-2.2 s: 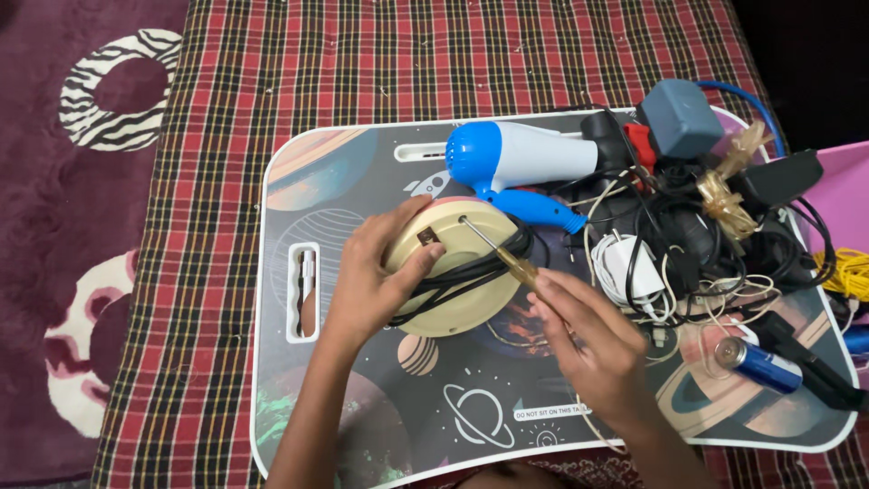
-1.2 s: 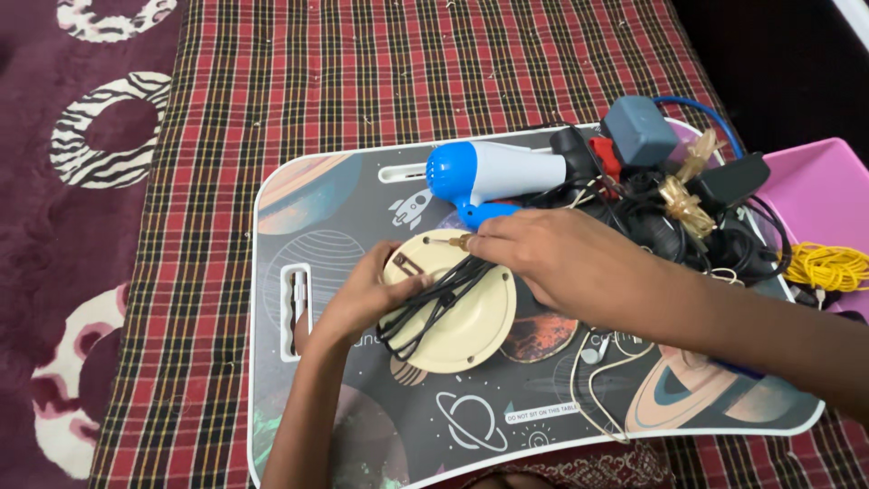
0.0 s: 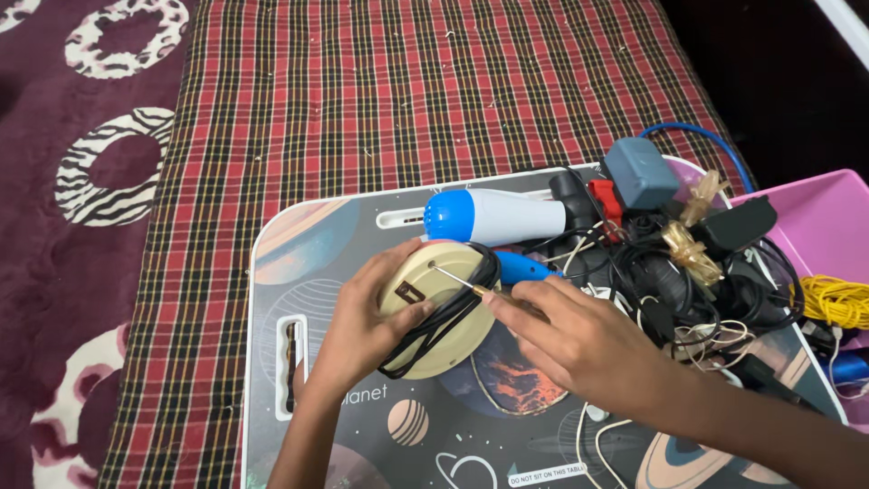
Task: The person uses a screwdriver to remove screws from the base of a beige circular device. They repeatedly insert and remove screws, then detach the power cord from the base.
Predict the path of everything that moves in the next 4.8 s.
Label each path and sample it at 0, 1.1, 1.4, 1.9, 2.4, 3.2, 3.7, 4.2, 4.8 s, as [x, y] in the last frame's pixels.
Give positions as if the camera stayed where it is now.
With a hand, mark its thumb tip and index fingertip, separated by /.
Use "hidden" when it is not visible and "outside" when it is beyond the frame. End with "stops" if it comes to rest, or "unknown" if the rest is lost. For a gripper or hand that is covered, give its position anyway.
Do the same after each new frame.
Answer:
beige round device with wrapped black cord: [437, 310] [446, 310] [440, 323] [423, 314] [416, 318] [413, 313] [409, 314] [405, 315] [449, 323]
amber-handled screwdriver: [489, 293] [494, 301] [478, 308] [480, 314] [486, 324] [478, 324] [476, 325] [467, 321] [500, 321]
left hand: [432, 310]/[422, 241] [442, 313]/[430, 244] [430, 328]/[417, 266] [404, 323]/[383, 272] [401, 331]/[378, 275] [399, 334]/[379, 282] unknown
right hand: [524, 340]/[489, 296] [524, 332]/[497, 289] [505, 352]/[493, 297] [499, 341]/[504, 329] [517, 366]/[499, 313] [503, 363]/[488, 313] [503, 363]/[484, 315] [493, 358]/[477, 310] [518, 355]/[497, 312]

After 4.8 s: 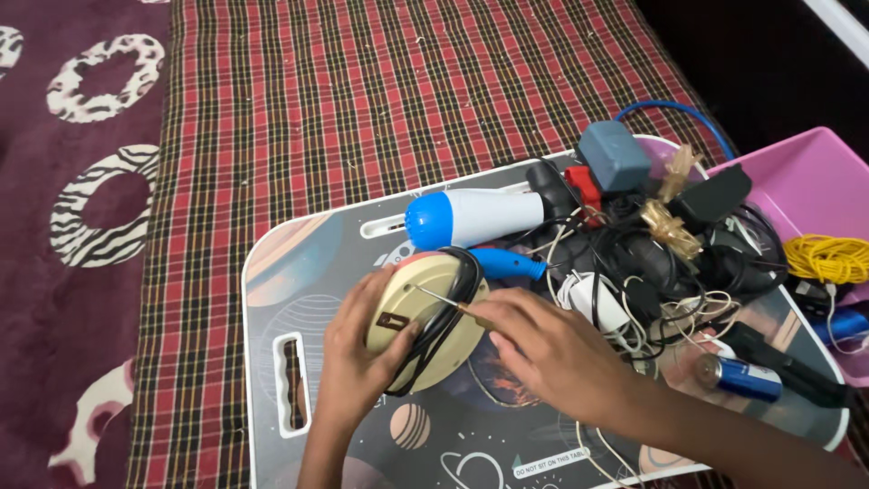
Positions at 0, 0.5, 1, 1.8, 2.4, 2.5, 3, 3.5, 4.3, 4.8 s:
beige round device with wrapped black cord: [426, 321] [428, 319] [428, 317] [421, 324] [429, 314] [427, 313] [420, 320] [417, 329] [410, 319] [388, 302]
amber-handled screwdriver: [472, 314] [460, 311] [452, 311] [448, 322] [470, 312] [467, 313] [450, 313] [446, 323] [509, 327] [510, 304]
left hand: [416, 325]/[391, 268] [418, 325]/[397, 269] [419, 322]/[397, 263] [411, 331]/[388, 277] [425, 324]/[399, 261] [423, 322]/[398, 259] [415, 326]/[388, 267] [408, 335]/[383, 279] [401, 329]/[369, 276] [365, 295]/[347, 255]
right hand: [493, 345]/[469, 306] [497, 355]/[458, 309] [478, 357]/[447, 314] [477, 365]/[449, 319] [491, 343]/[462, 309] [489, 345]/[462, 311] [471, 348]/[444, 313] [460, 351]/[440, 320] [522, 320]/[493, 299] [511, 323]/[509, 283]

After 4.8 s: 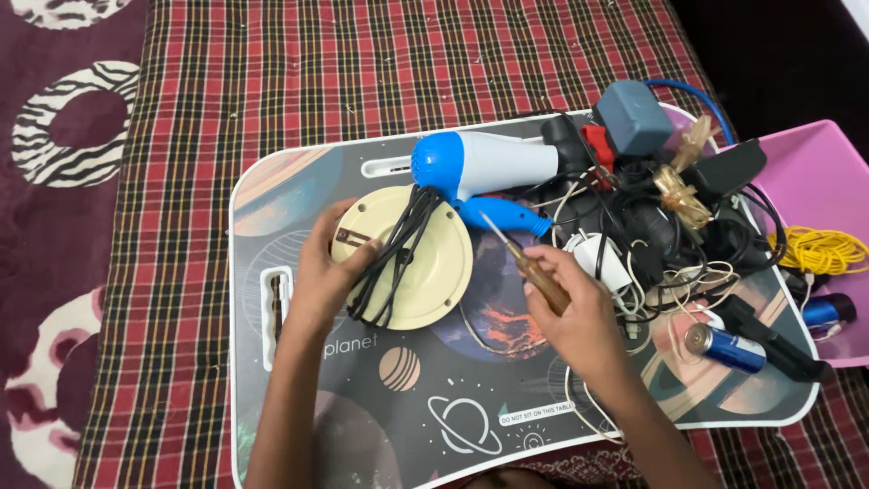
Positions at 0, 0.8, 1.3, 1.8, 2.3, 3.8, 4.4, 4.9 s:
beige round device with wrapped black cord: [402, 257] [405, 282] [409, 282] [422, 277] stops
amber-handled screwdriver: [530, 269] [514, 263] [479, 256] [536, 326] [492, 346] hidden hidden [550, 379]
left hand: [379, 245]/[362, 203] [383, 267]/[378, 215] [385, 265]/[375, 213] [437, 347]/[428, 228] [429, 352]/[425, 228] [430, 354]/[405, 224] stops
right hand: [529, 288]/[530, 247] [525, 284]/[525, 270] [498, 278]/[503, 266] [554, 348]/[554, 324] [564, 377]/[514, 363] [493, 386]/[498, 366] [476, 352]/[443, 297] [551, 398]/[549, 341]

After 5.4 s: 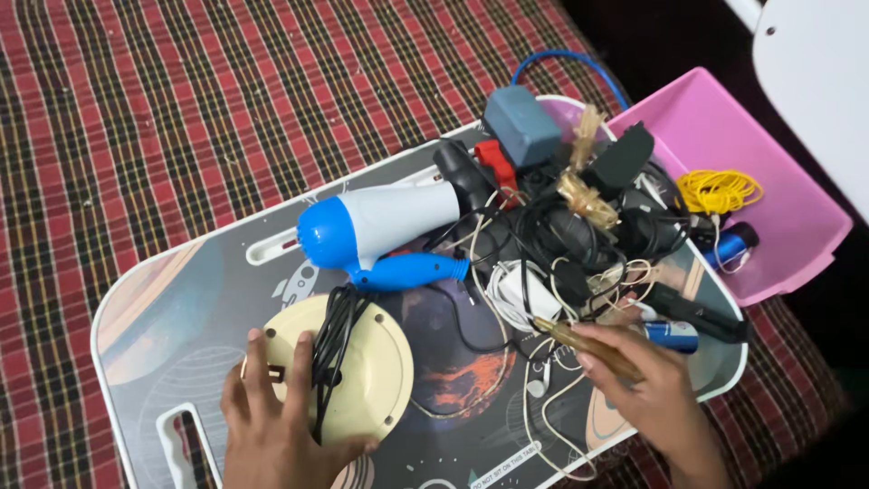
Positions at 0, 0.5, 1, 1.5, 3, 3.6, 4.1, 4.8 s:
beige round device with wrapped black cord: [331, 372] [332, 362] [334, 358] [334, 357] [331, 363] [332, 359] [342, 358] [340, 354]
amber-handled screwdriver: [581, 345] [562, 371] [451, 427] [416, 418] [395, 427] [436, 396] [370, 321] [310, 315]
left hand: [367, 441]/[305, 329] [355, 415]/[277, 321] [366, 426]/[286, 318] [368, 424]/[287, 315] [364, 427]/[282, 319] [362, 420]/[281, 320] [257, 355]/[277, 333] [289, 345]/[275, 315]
right hand: [587, 365]/[587, 329] [592, 399]/[586, 370] [508, 469]/[480, 449] [512, 480]/[438, 467] [432, 463]/[393, 441] [432, 415]/[446, 396] [381, 345]/[373, 301] [317, 334]/[326, 289]

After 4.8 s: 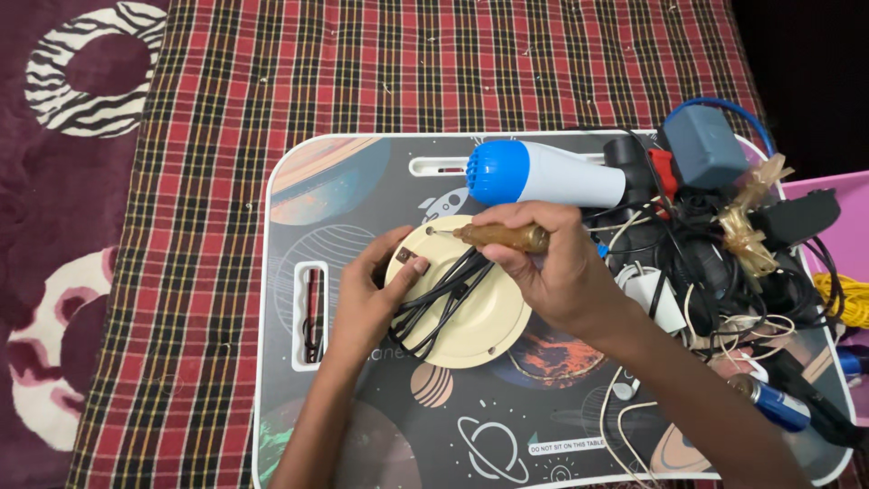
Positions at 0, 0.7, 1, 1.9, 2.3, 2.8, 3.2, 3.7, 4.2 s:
beige round device with wrapped black cord: [458, 291] [462, 294] [467, 296] [473, 320] [475, 315] [470, 288] [455, 277] stops
amber-handled screwdriver: [492, 236] [464, 228] [465, 237] [469, 260] [508, 285] [518, 321] [507, 305] [496, 302] [491, 283]
left hand: [422, 263]/[412, 235] [434, 272]/[428, 234] [446, 274]/[439, 232] [449, 299]/[439, 250] [462, 307]/[441, 241] [440, 302]/[434, 225] [422, 273]/[414, 211] [419, 270]/[415, 211] [414, 269]/[411, 217]
right hand: [489, 256]/[518, 219] [468, 252]/[467, 232] [486, 254]/[472, 245] [472, 271]/[467, 258] [526, 282]/[503, 265] [532, 347]/[530, 318] [528, 333]/[511, 306] [504, 322]/[494, 291] [498, 296]/[489, 273]

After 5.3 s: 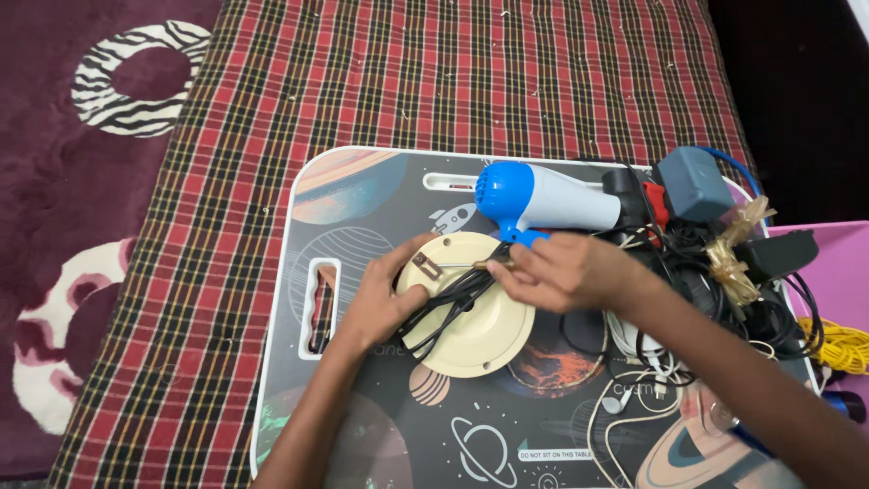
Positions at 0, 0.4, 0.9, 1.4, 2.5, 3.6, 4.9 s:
beige round device with wrapped black cord: [464, 304] [475, 336] [481, 338] [492, 344] [472, 359] [477, 304] [470, 311]
amber-handled screwdriver: [486, 265] [475, 238] [501, 243] [507, 259] [514, 289] [577, 285] [577, 309]
left hand: [420, 292]/[432, 240] [438, 309]/[461, 262] [452, 312]/[450, 258] [472, 316]/[449, 278] [436, 320]/[443, 288] [472, 267]/[477, 261] [447, 277]/[457, 264]
right hand: [521, 265]/[491, 262] [492, 220]/[474, 206] [528, 235]/[510, 212] [525, 257]/[511, 230] [549, 300]/[533, 266] [590, 310]/[592, 277] [589, 326]/[584, 284]

